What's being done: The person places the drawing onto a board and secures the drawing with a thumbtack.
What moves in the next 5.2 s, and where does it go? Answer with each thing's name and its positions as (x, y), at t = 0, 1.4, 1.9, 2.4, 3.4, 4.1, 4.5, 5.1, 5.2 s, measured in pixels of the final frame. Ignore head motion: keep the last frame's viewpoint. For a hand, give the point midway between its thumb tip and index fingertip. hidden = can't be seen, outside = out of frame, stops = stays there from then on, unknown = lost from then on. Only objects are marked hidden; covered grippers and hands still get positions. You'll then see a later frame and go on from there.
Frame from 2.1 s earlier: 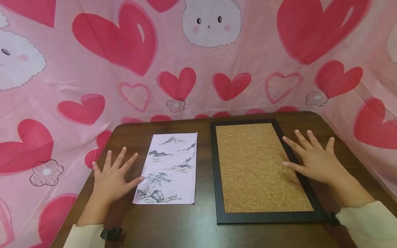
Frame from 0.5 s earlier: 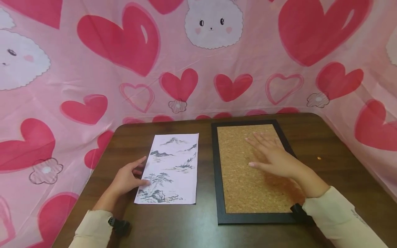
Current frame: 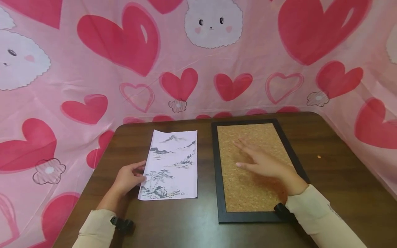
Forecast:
ink landscape drawing on white paper: (171, 164) (190, 143) (202, 143) (214, 149) (241, 156) (254, 159) (257, 159) (260, 163) (260, 164)
left hand: (145, 170) (161, 158) (172, 160) (184, 162) (211, 165) (225, 169) (229, 166) (233, 169) (233, 168)
right hand: (235, 154) (228, 146) (235, 147) (245, 149) (273, 155) (285, 158) (287, 159) (289, 163) (289, 164)

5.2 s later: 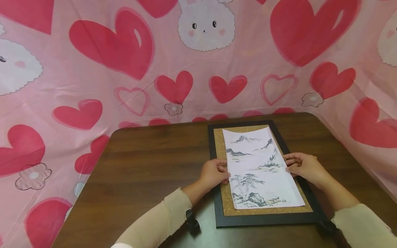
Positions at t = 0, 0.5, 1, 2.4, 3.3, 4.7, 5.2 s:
small orange thumbtack: (316, 156) (316, 156) (316, 156) (316, 156) (312, 153) (282, 134) (268, 128)
right hand: (286, 164) (292, 161) (305, 162) (320, 159) (317, 155) (287, 136) (274, 132)

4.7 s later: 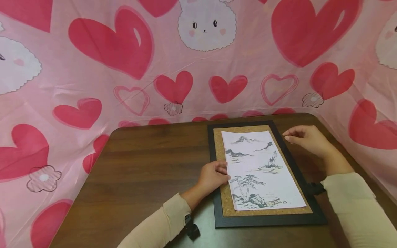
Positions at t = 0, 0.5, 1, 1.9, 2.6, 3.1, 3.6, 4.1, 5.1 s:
small orange thumbtack: (283, 136) (270, 130) (261, 130) (249, 134) stops
right hand: (287, 137) (274, 133) (263, 131) (249, 134) (248, 135) (247, 135) (247, 134) (248, 134) (252, 136)

